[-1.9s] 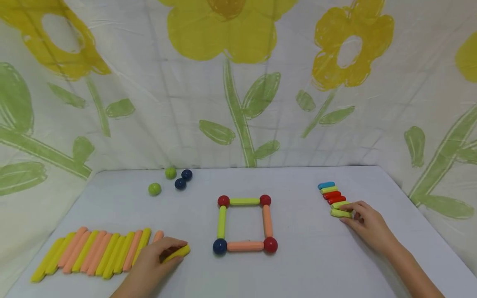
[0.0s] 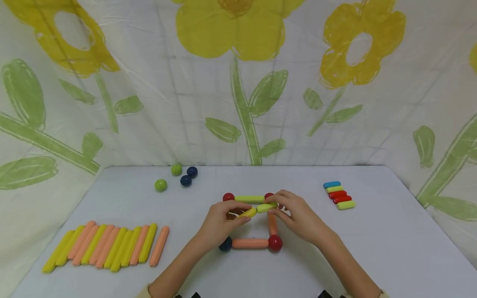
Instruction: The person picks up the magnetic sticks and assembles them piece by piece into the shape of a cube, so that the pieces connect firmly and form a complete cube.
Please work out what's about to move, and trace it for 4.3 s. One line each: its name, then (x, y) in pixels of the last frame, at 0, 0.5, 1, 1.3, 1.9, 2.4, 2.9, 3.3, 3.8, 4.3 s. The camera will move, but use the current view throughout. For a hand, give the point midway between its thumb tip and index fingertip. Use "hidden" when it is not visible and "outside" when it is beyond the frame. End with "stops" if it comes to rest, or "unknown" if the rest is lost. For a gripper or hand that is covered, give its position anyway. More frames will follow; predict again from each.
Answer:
left hand: (249, 214) (248, 214) (249, 213) (248, 213) (247, 218) (228, 202) (222, 199) (222, 201) (222, 206) (203, 210)
right hand: (264, 210) (264, 210) (262, 200) (261, 201) (263, 199) (266, 201) stops

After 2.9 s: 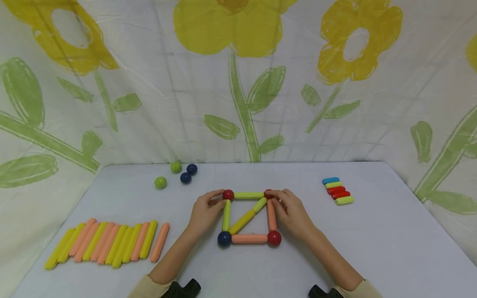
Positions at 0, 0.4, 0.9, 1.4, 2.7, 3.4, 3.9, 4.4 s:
long pink magnetic stick: (160, 243) (160, 243) (160, 243) (160, 243) (174, 241) (208, 208) (222, 181) (227, 181)
left hand: (222, 196) (221, 197) (221, 203) (203, 207) (178, 234) (208, 198) (220, 175) (226, 175)

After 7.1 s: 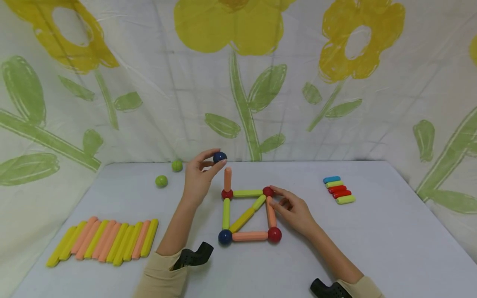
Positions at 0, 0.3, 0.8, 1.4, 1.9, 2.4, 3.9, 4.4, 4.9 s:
long yellow magnetic stick: (149, 238) (149, 238) (149, 238) (149, 238) (149, 238) (149, 238) (165, 245) (169, 248) (183, 237)
left hand: (220, 156) (226, 160) (225, 162) (217, 156) (208, 153) (183, 174) (175, 227) (181, 234) (189, 229)
right hand: (267, 197) (267, 197) (267, 197) (255, 206) (253, 205) (254, 206) (268, 218) stops

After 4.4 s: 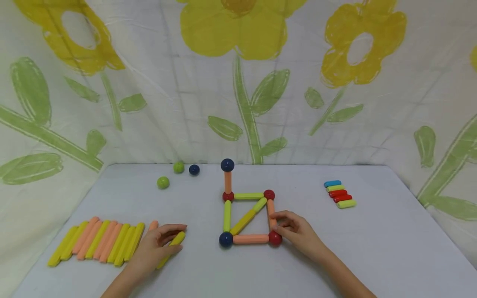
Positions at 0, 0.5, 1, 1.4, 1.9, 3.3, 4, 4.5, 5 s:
long yellow magnetic stick: (171, 249) (185, 239) (209, 227) (223, 224) stops
dark blue magnetic ball: (194, 170) (194, 170) (194, 170) (194, 170) (194, 170) (194, 170) (196, 173) (204, 180) (212, 192)
left hand: (182, 236) (191, 231) (211, 218) (222, 218) (227, 219) (193, 166) (196, 170) (204, 176) (213, 189)

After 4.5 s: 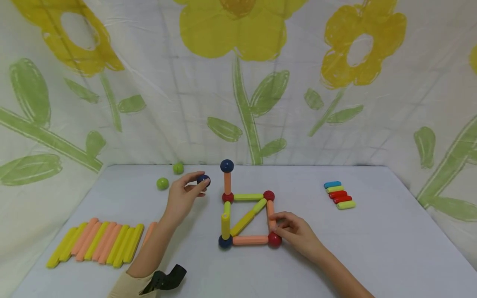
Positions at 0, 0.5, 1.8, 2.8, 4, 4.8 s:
dark blue magnetic ball: (203, 181) (211, 193) (225, 209) stops
long pink magnetic stick: (149, 233) (149, 233) (149, 233) (148, 241) (180, 229) (212, 191)
left hand: (203, 177) (212, 190) (225, 207) (155, 221) (181, 214) (203, 182)

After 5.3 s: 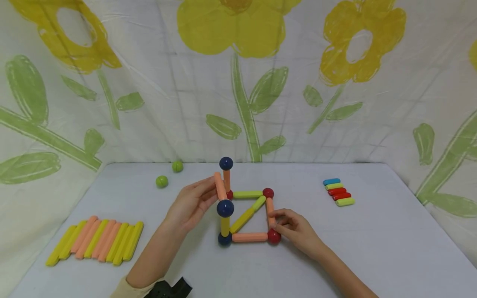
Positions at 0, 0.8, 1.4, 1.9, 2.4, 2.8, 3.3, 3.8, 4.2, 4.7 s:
long yellow magnetic stick: (133, 241) (133, 241) (133, 241) (133, 241) (133, 241) (147, 231) (153, 239) (168, 239) (194, 248) (232, 261)
short lime-green magnetic stick: (346, 201) (346, 201) (346, 201) (346, 201) (346, 201) (346, 202) (345, 204) (334, 205) (315, 209) (296, 216)
left hand: (212, 178) (215, 176) (198, 190) (161, 212) (143, 219) (153, 226) (160, 235) (174, 235) (199, 245) (237, 257)
right hand: (268, 221) (268, 221) (283, 210) (324, 192) (344, 195) (345, 202) (343, 206) (330, 207) (310, 210) (292, 217)

